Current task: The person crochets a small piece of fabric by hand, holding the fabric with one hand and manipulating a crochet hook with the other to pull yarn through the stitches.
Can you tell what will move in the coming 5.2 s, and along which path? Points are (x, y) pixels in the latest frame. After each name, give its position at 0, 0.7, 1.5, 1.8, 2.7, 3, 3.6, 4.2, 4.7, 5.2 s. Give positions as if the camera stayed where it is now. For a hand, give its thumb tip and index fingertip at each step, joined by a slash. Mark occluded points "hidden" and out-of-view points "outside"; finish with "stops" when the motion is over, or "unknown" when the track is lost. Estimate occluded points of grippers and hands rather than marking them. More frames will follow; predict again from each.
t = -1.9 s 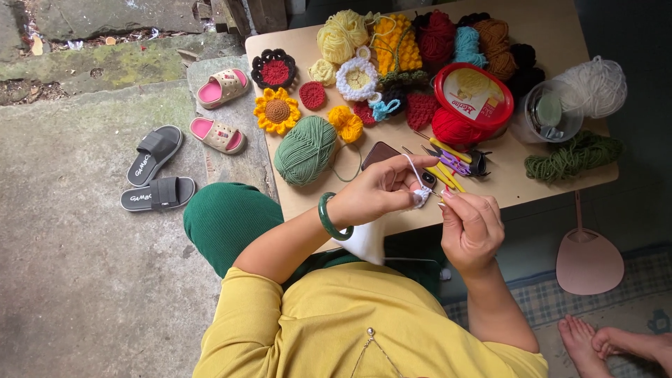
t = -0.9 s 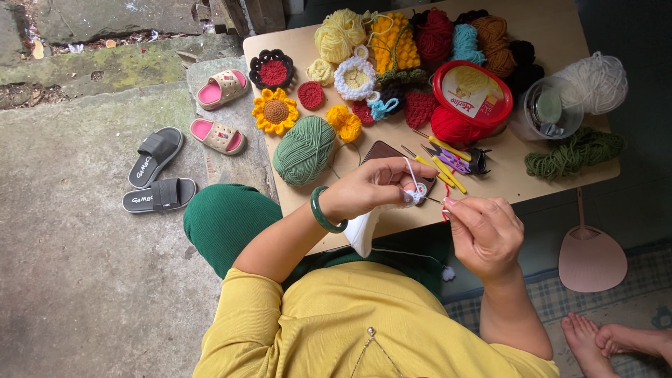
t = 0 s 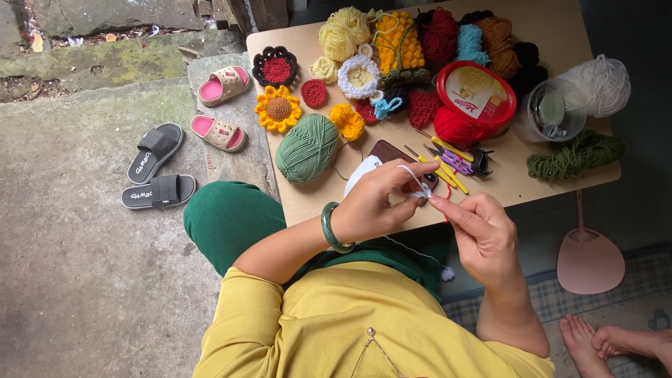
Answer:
white crocheted fabric piece: (364, 170) (360, 178) (378, 174) (368, 172) (416, 194) (365, 182) (368, 240) (367, 237) (367, 236) (378, 169)
yellow-handled crochet hook: (436, 201) (460, 214) (443, 203) (437, 198) (451, 207) (443, 212) (447, 203) (446, 208) (447, 211) (440, 202)
left hand: (419, 200)/(437, 163) (418, 196)/(439, 163) (426, 198)/(439, 163) (427, 193)/(435, 158) (421, 202)/(435, 164) (429, 202)/(444, 165) (423, 206)/(440, 167) (419, 214)/(442, 183) (418, 211)/(440, 183) (427, 207)/(442, 172)
right hand: (447, 214)/(432, 202) (454, 214)/(432, 199) (444, 211)/(434, 193) (441, 203)/(442, 185) (445, 208)/(442, 198) (445, 205)/(443, 187) (447, 204)/(446, 197) (451, 210)/(447, 208) (454, 215)/(449, 212) (446, 213)/(437, 200)

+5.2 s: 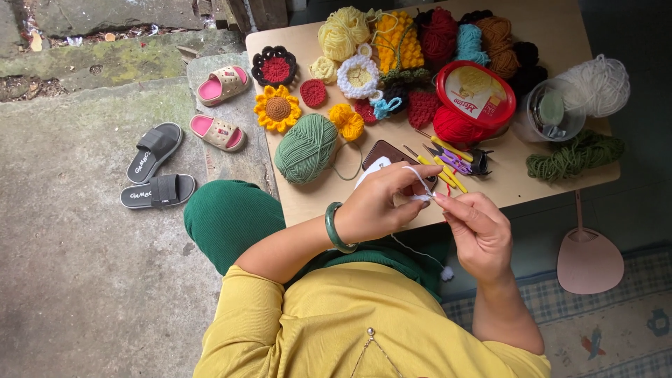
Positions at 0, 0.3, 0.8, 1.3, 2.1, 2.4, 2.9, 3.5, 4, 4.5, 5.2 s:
white crocheted fabric piece: (376, 168) (419, 190) (447, 133) (413, 157) (395, 210) (401, 218) (385, 209) (388, 212) (392, 209) (406, 208) (404, 220)
yellow-handled crochet hook: (438, 201) (439, 193) (487, 137) (460, 147) (440, 191) (436, 186) (438, 196) (459, 208) (436, 192) (433, 204) (442, 196)
left hand: (425, 205)/(440, 171) (422, 199)/(436, 162) (408, 176)/(420, 130) (415, 181)/(399, 113) (417, 179)/(420, 134) (414, 181)/(412, 109) (413, 187)/(421, 118) (415, 192)/(425, 118) (418, 185)/(419, 118) (418, 180)/(395, 106) (421, 194)/(415, 112)
right hand: (443, 212)/(435, 199) (446, 200)/(436, 189) (489, 142)/(492, 121) (463, 149)/(466, 129) (440, 186)/(441, 166) (440, 188)/(439, 170) (445, 203)/(428, 195) (456, 211)/(430, 202) (441, 202)/(429, 183) (436, 198)/(441, 176) (443, 201)/(443, 196)

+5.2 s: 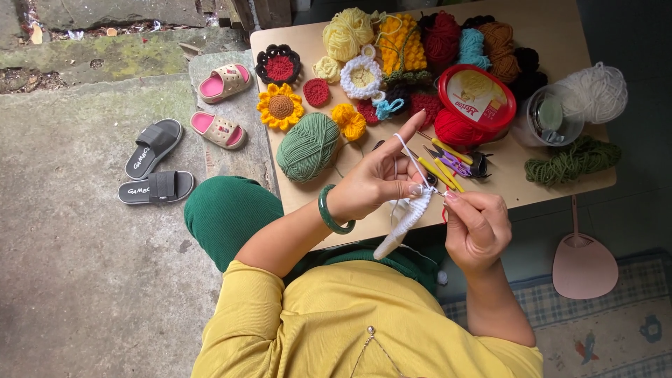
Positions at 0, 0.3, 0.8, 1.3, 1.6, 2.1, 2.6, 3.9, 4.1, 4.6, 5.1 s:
white crocheted fabric piece: (405, 218) (397, 218) (403, 220) (375, 225) (405, 190) (426, 178) (416, 179) (394, 217) stops
yellow-handled crochet hook: (443, 195) (444, 200) (443, 211) (438, 191) (453, 184) (448, 183) (448, 182) (452, 190) (453, 191) stops
left hand: (423, 192)/(418, 112) (421, 189)/(419, 114) (428, 203)/(434, 124) (428, 185)/(448, 171) (400, 176)/(372, 173) (422, 173)/(429, 150) (402, 172)/(423, 160) (427, 193)/(438, 152) (425, 194)/(437, 151) (420, 187)/(435, 153) (420, 189)/(437, 159)
right hand: (443, 200)/(444, 195) (447, 207)/(447, 200) (443, 212)/(436, 193) (433, 211)/(421, 197) (462, 191)/(453, 173) (457, 190)/(445, 171) (457, 185)/(448, 169) (450, 192)/(457, 183) (454, 195)/(459, 187) (454, 195)/(454, 190) (459, 198)/(460, 194)

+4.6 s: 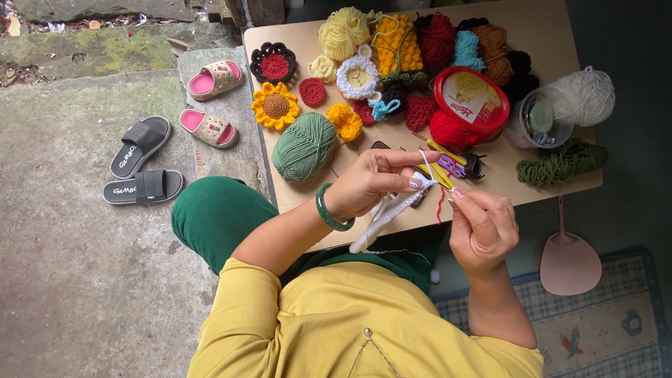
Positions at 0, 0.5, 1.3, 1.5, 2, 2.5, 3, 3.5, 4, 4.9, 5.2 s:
white crocheted fabric piece: (391, 211) (390, 213) (400, 207) (395, 212) (424, 189) (370, 163) (372, 169) (398, 190) (373, 171) (392, 208) (422, 192)
yellow-handled crochet hook: (450, 193) (454, 195) (451, 204) (456, 204) (473, 211) (472, 212) (451, 196) (449, 198) (444, 214) (447, 198) (447, 209)
left hand: (419, 188)/(433, 154) (419, 189)/(435, 160) (428, 200)/(443, 168) (430, 200)/(444, 168) (427, 199)/(437, 171) (427, 190)/(442, 176) (430, 193)/(441, 173) (436, 196)/(440, 167) (429, 191)/(440, 168) (425, 190)/(433, 162) (429, 198)/(439, 178)
right hand: (451, 195)/(452, 191) (455, 199)/(458, 195) (451, 210)/(449, 193) (456, 209)/(451, 193) (467, 210)/(445, 198) (465, 212)/(442, 197) (456, 207)/(446, 189) (453, 205)/(446, 186) (448, 205)/(449, 180) (451, 207)/(448, 200) (445, 215)/(443, 201)

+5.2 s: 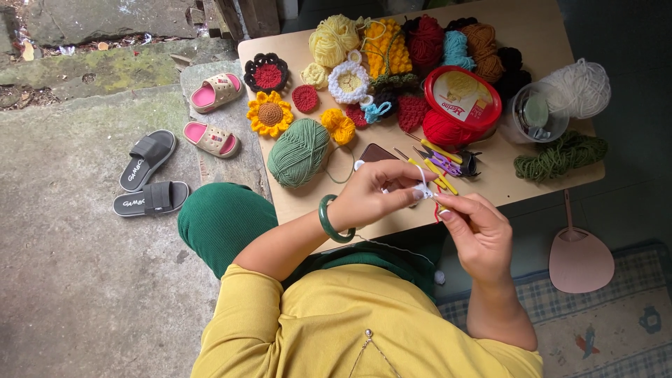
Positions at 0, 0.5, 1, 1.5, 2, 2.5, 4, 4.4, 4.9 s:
white crocheted fabric piece: (416, 191) (407, 221) (387, 208) (388, 207) (414, 197) (395, 216) (366, 172) (408, 206) (416, 191)
yellow-handled crochet hook: (442, 207) (445, 196) (446, 194) (446, 200) (452, 209) (446, 201) hidden (434, 194) (436, 191)
left hand: (423, 196)/(431, 176) (424, 196)/(429, 161) (415, 195)/(426, 164) (412, 196)/(428, 169) (415, 202)/(431, 174) (425, 207)/(434, 178) (421, 184)/(430, 166) (424, 184)/(425, 158) (426, 190)/(423, 148)
right hand: (441, 212)/(437, 199) (439, 197)/(447, 187) (444, 197)/(445, 194) (446, 202)/(448, 197) (455, 214)/(455, 205) (449, 209)/(442, 197) (435, 195)/(430, 178) (430, 196)/(433, 174) (434, 197)/(440, 176)

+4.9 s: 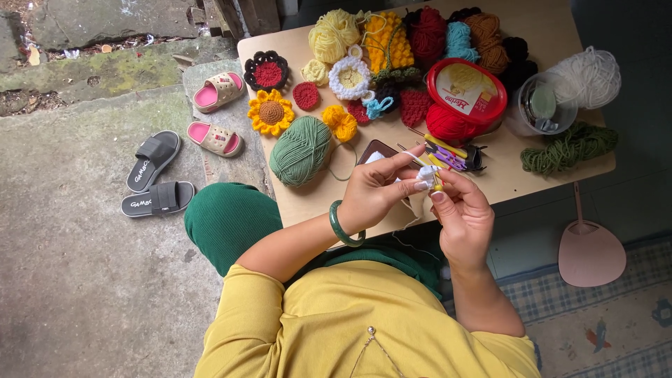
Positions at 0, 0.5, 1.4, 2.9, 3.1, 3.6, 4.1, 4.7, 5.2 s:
white crocheted fabric piece: (416, 189) (364, 171) (409, 203) (388, 194) (387, 192) (400, 212) (403, 205) (399, 210) (398, 213)
yellow-handled crochet hook: (438, 188) (438, 184) (435, 194) hidden (464, 210) (442, 193) (443, 199) (443, 191) (445, 190)
left hand: (426, 187)/(422, 145) (425, 184)/(431, 162) (427, 187)/(419, 130) (418, 199)/(427, 148) (416, 192)/(433, 153) (426, 192)/(428, 135) (425, 189)/(422, 133) stops
right hand: (436, 194)/(442, 172) (432, 191)/(440, 167) (437, 198)/(434, 178) (450, 213)/(429, 199) (454, 212)/(431, 195) (449, 203)/(432, 184) (445, 204)/(438, 180) (445, 202)/(444, 186) (447, 203)/(445, 188)

